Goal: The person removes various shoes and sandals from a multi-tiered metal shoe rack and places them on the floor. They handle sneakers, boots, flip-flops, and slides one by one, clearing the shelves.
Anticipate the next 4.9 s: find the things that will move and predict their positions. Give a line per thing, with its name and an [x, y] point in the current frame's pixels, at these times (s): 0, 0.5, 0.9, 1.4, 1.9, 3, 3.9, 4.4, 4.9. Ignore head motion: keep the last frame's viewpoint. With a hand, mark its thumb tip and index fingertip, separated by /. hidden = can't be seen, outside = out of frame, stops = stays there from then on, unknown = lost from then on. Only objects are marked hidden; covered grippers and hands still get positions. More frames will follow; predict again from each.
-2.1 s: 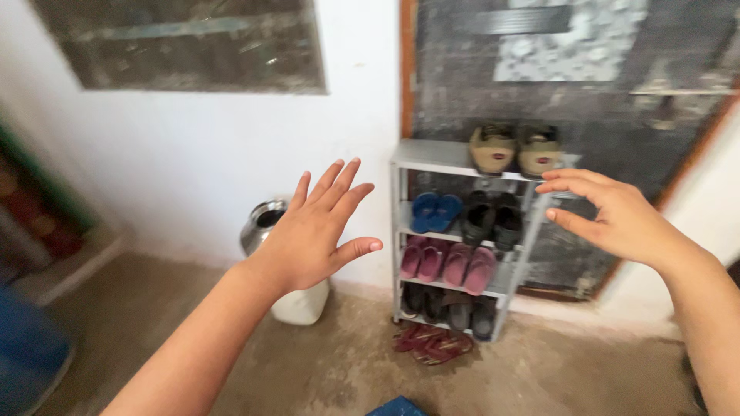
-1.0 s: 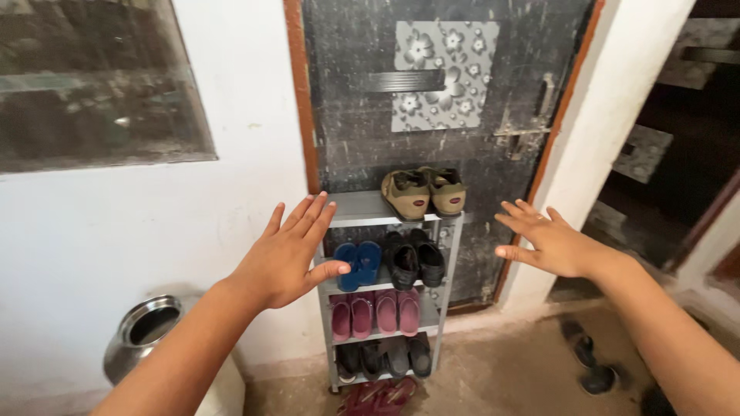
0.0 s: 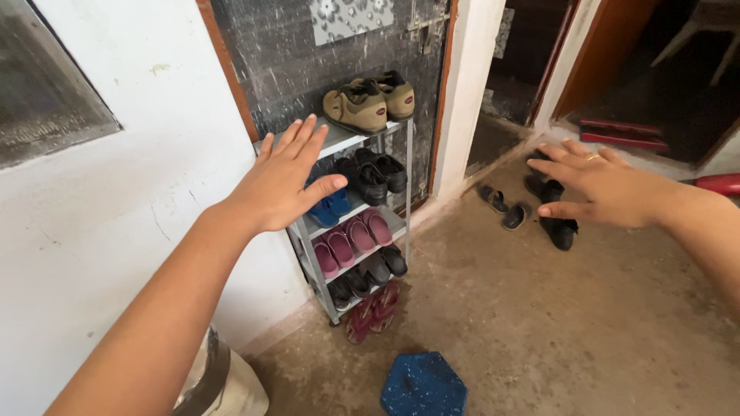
olive-tan sneaker: [393, 95] [393, 95] [393, 95] [393, 95] [393, 95] [393, 95] [427, 99] [510, 249] [516, 339]
left hand: [342, 181]/[320, 126] [375, 150]/[349, 104] [410, 117]/[384, 78] [371, 99]/[360, 56] [356, 123]/[359, 85] [401, 90]/[396, 60] [436, 111]/[424, 82] [510, 204]/[510, 178] [484, 253]/[484, 235]
right hand: [542, 215]/[530, 158] [528, 175]/[509, 134] [505, 141]/[487, 114] [447, 132]/[438, 111] [427, 138]/[424, 118] [434, 107]/[425, 82] [445, 122]/[437, 105] [515, 258]/[516, 243] [517, 337]/[519, 330]

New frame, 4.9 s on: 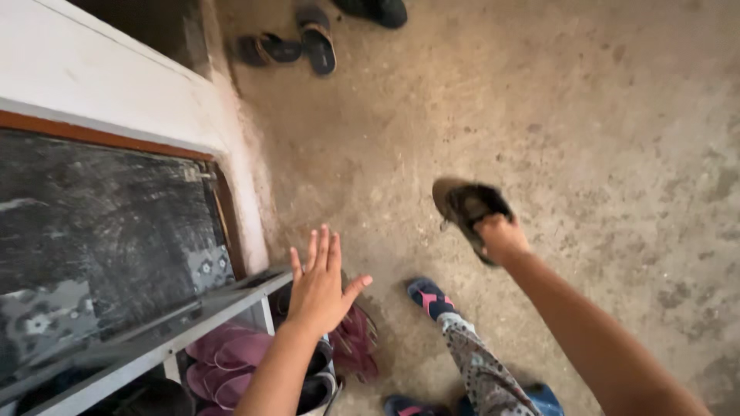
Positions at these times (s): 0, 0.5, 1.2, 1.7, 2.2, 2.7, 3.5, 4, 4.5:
olive-tan sneaker: [472, 214] [450, 178] stops
olive-tan sneaker: hidden hidden hidden outside hidden [396, 236] [417, 195] [414, 224] [414, 224]
left hand: [370, 278]/[332, 233] [358, 342]/[307, 293] unknown
right hand: [487, 245]/[478, 229] [472, 273]/[457, 263] outside outside outside [436, 299]/[415, 278] [433, 239]/[432, 233] [482, 353]/[461, 325] outside

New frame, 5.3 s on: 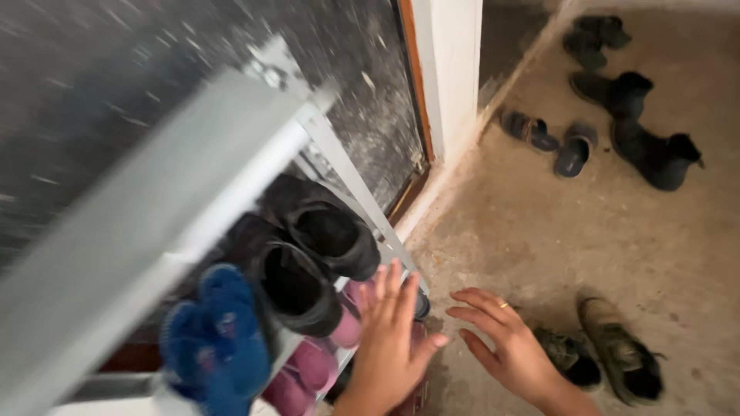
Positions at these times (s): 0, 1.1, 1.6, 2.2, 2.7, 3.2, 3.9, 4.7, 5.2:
olive-tan sneaker: [621, 350] [590, 370] [592, 371] [664, 415] stops
olive-tan sneaker: [567, 358] [567, 358] [567, 358] [536, 376] [596, 364] [608, 399] stops
black leather lace-up shoe: [327, 229] [327, 229] [327, 229] [327, 229] [327, 229] [327, 229] [327, 229] [341, 251] [329, 261]
left hand: [446, 337]/[410, 276] [530, 400]/[528, 360] [537, 389]/[540, 352] [539, 396]/[545, 361] [524, 399]/[530, 363] [470, 408]/[472, 370] [360, 413]/[317, 385] [344, 391]/[304, 361] [329, 384]/[293, 354]
right hand: [464, 335]/[452, 312] [604, 413]/[605, 381] [606, 404]/[609, 391] [554, 399]/[555, 369] [575, 377]/[592, 368] [584, 373]/[598, 350] [389, 314]/[356, 300] [371, 252]/[349, 217] [375, 253]/[365, 228]

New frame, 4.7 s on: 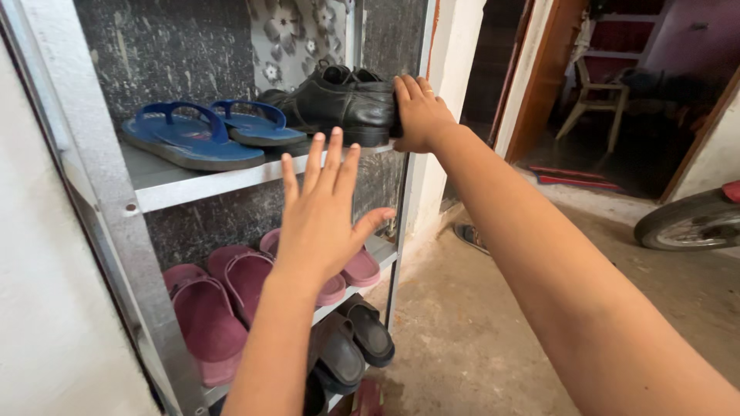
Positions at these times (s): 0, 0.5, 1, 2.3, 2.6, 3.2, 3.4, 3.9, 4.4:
black leather lace-up shoe: [387, 98] [384, 84] [423, 133] [588, 372] [607, 367] [586, 386] stops
left hand: [394, 213]/[351, 144] [366, 213]/[329, 151] [429, 240]/[403, 178] [492, 409]/[483, 356] [498, 411]/[489, 357] [436, 258]/[443, 197] [391, 225]/[378, 154] [364, 230]/[331, 150] [371, 232]/[339, 146]
right hand: [398, 148]/[398, 76] [403, 149]/[407, 99] [425, 182]/[426, 146] [585, 391]/[595, 368] [600, 367]/[617, 345] [484, 296]/[476, 272] [425, 213]/[421, 171] [369, 149]/[358, 83] [370, 153]/[355, 88]

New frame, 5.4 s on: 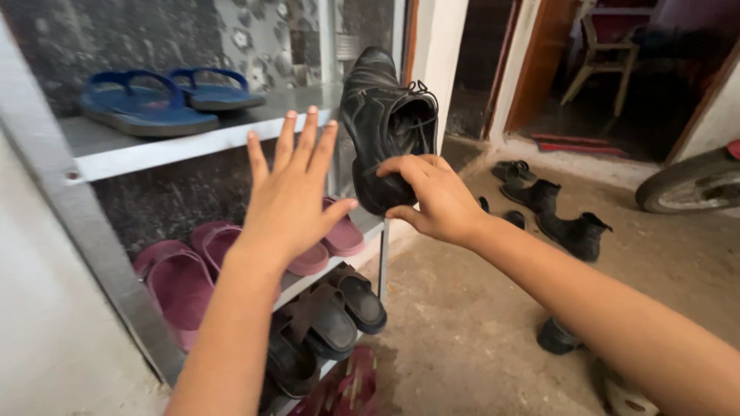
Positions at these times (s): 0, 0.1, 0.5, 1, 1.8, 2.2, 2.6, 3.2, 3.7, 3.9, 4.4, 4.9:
black leather lace-up shoe: [387, 129] [408, 154] [469, 311] [527, 312] [546, 293] [542, 306] stops
left hand: [354, 207]/[330, 122] [355, 216]/[336, 136] [384, 270]/[382, 202] [418, 300]/[414, 249] [397, 291]/[395, 235] [344, 263]/[332, 201] [323, 231]/[302, 158] [253, 191]/[184, 93] [248, 192]/[192, 105] [249, 189]/[200, 106] [293, 207]/[248, 116] [292, 208]/[253, 115]
right hand: [389, 219]/[382, 174] [403, 244]/[397, 204] [463, 376]/[445, 338] [517, 346]/[503, 320] [534, 348]/[514, 318] [502, 346]/[482, 318] [469, 341]/[450, 316] [316, 202]/[305, 129] [238, 130]/[226, 104] [241, 131]/[231, 104] [273, 141]/[257, 116] [299, 159]/[272, 129]

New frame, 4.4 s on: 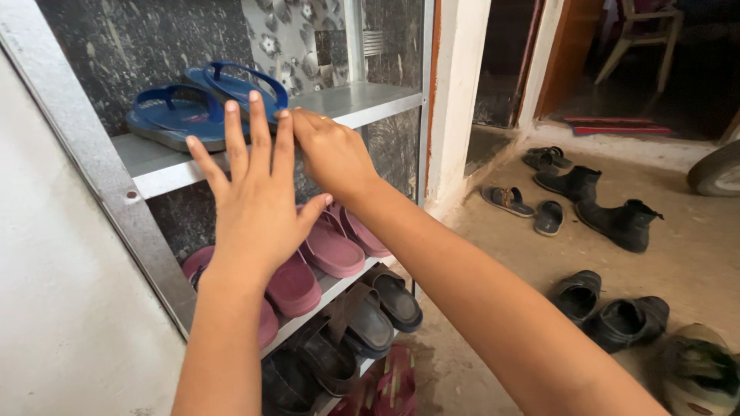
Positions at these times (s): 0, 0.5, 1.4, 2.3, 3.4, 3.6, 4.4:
blue flip-flop: [237, 90] [250, 89] [491, 253] outside stops
left hand: [328, 201]/[282, 113] [327, 202]/[287, 112] [451, 290]/[466, 219] [472, 311]/[473, 252] [248, 203]/[164, 109] [232, 232]/[149, 138] [251, 230]/[190, 145]
right hand: [306, 137]/[290, 113] [332, 154]/[305, 125] [551, 254]/[540, 238] outside/[634, 400] [295, 225]/[270, 151] [211, 173]/[167, 85] [247, 177]/[225, 140]

